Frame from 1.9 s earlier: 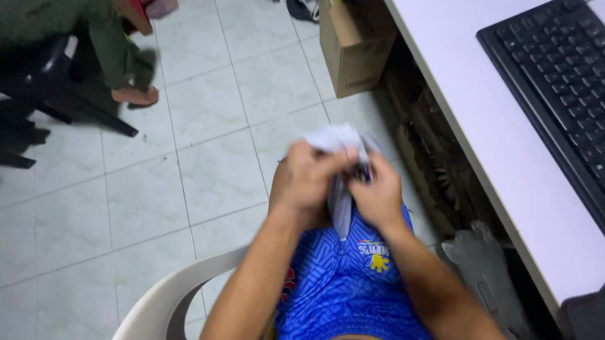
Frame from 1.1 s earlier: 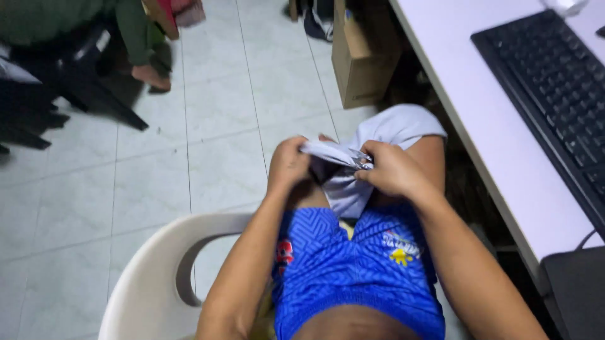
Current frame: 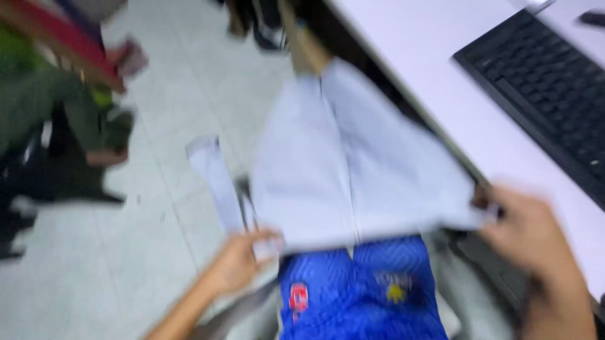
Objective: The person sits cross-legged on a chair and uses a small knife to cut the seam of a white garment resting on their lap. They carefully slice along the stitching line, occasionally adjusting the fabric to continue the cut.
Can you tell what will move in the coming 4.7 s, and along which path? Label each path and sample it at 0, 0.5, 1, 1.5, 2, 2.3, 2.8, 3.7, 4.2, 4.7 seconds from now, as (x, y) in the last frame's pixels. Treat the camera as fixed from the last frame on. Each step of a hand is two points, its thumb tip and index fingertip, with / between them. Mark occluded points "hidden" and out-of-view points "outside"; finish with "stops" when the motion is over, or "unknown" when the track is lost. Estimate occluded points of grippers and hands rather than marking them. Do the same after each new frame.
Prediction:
white garment: (345, 170) (387, 261) (375, 285) (407, 253) (326, 260) (329, 267) (369, 283) (385, 267) (385, 280) (398, 276)
purple thread snips: (486, 200) outside (447, 339) (520, 306) (407, 259) (406, 286) outside outside (379, 327) outside
left hand: (277, 261)/(282, 243) (284, 332)/(279, 329) (292, 329)/(285, 331) (330, 227)/(328, 219) (256, 301)/(255, 309) (255, 322)/(247, 330) (283, 272)/(289, 264) (287, 297)/(299, 280) outside outside
right hand: (473, 223)/(474, 214) outside outside/(445, 325) (495, 293)/(509, 296) (394, 260)/(408, 262) (395, 283)/(409, 283) outside outside (372, 328)/(382, 318) (386, 330)/(397, 327)

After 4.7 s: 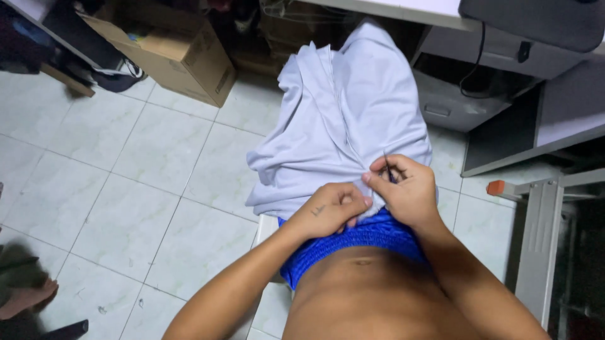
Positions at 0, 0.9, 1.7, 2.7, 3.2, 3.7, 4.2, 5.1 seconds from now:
white garment: (342, 123) (345, 125) (355, 136) (356, 135) (355, 135) (352, 139) stops
purple thread snips: (389, 172) (411, 129) (399, 216) (403, 216) (403, 216) (405, 212) (404, 231) (405, 232)
left hand: (368, 207)/(364, 213) (370, 180)/(372, 188) (385, 206)/(369, 219) (385, 209)/(385, 216) (385, 206)/(389, 214) (389, 221)/(385, 224) (395, 214)/(386, 223) (397, 209)/(381, 199)
right hand: (369, 175)/(374, 165) (392, 139)/(393, 141) (397, 220)/(387, 227) (402, 222)/(392, 230) (401, 216)/(389, 216) (403, 203)/(396, 202) (402, 227)/(395, 218) (399, 222)/(390, 217)

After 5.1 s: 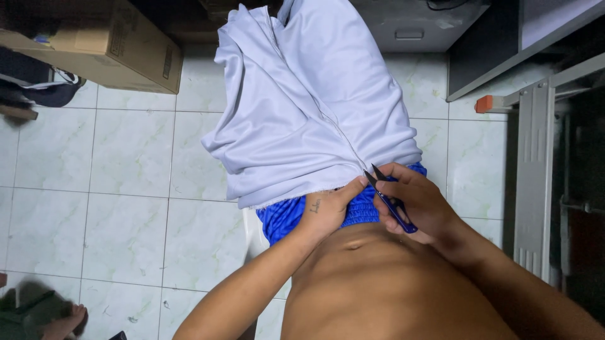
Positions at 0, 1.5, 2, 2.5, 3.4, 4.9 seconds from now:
left hand: (374, 174)/(357, 163) (380, 172)/(371, 179) (377, 174)/(361, 173) (371, 172)/(352, 165) (379, 165)/(362, 174) (372, 170)/(354, 166)

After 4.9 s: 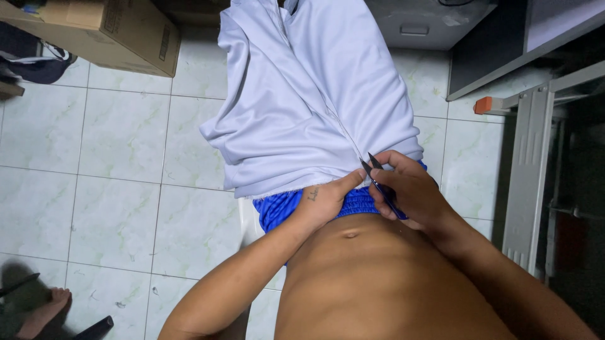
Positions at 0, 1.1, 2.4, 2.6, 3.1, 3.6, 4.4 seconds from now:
purple thread snips: (382, 183) (383, 185) (376, 160) (374, 162) (376, 169) (376, 168) (387, 154)
left hand: (376, 163)/(357, 159) (378, 160)/(354, 161) (383, 175)/(359, 174) (374, 165)/(350, 170) (375, 167)/(346, 169) (379, 162)/(348, 161) (364, 230)/(361, 220)
right hand: (375, 174)/(365, 169) (380, 178)/(370, 173) (373, 159)/(371, 153) (372, 163)/(368, 157) (375, 174)/(369, 170) (375, 174)/(370, 169) (372, 162)/(373, 156)

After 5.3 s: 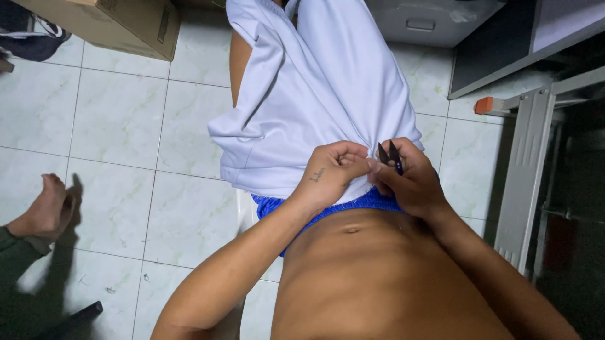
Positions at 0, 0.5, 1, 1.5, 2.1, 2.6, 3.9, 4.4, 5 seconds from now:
white garment: (317, 96) (316, 97) (316, 96) (316, 98) (318, 100) (319, 106) (333, 92) (338, 83) outside
purple thread snips: (390, 159) (382, 166) (379, 165) (381, 167) (382, 171) (386, 176) (400, 153) (468, 135) outside
left hand: (372, 167)/(369, 155) (362, 158)/(363, 149) (358, 155)/(362, 149) (366, 160)/(365, 150) (368, 166)/(368, 160) (369, 174)/(370, 174) (278, 16)/(273, 20) (298, 1)/outside outside
right hand: (376, 163)/(377, 160) (386, 165)/(371, 167) (384, 163)/(369, 165) (385, 164)/(369, 167) (382, 168)/(368, 169) (383, 169)/(376, 174) (391, 162)/(400, 167) (435, 124)/(445, 128) outside

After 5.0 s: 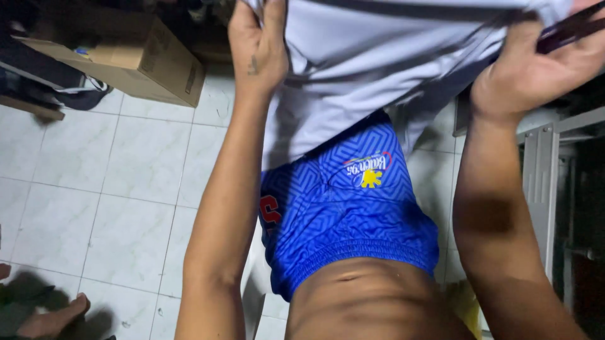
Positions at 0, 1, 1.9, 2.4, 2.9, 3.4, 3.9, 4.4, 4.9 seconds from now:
white garment: (378, 52) (307, 120) (341, 121) (363, 120) (380, 152) (371, 138) (356, 134) (364, 132) (354, 131)
purple thread snips: (567, 30) (388, 137) (452, 139) (483, 159) (528, 172) (461, 6) (471, 155) (429, 200) (410, 188)
left hand: outside/(273, 11) (251, 212)/(254, 206) (372, 193)/(377, 191) (378, 197)/(391, 195) (405, 267)/(399, 218) (374, 221)/(383, 228) (371, 195)/(388, 208) (393, 180)/(414, 160) (390, 184)/(391, 156)
right hand: (521, 14)/(574, 5) (374, 141)/(378, 134) (432, 137)/(440, 127) (460, 158)/(470, 145) (506, 169)/(505, 157) (434, 12)/(454, 27) (452, 136)/(443, 143) (430, 196)/(416, 194) (415, 188)/(405, 180)

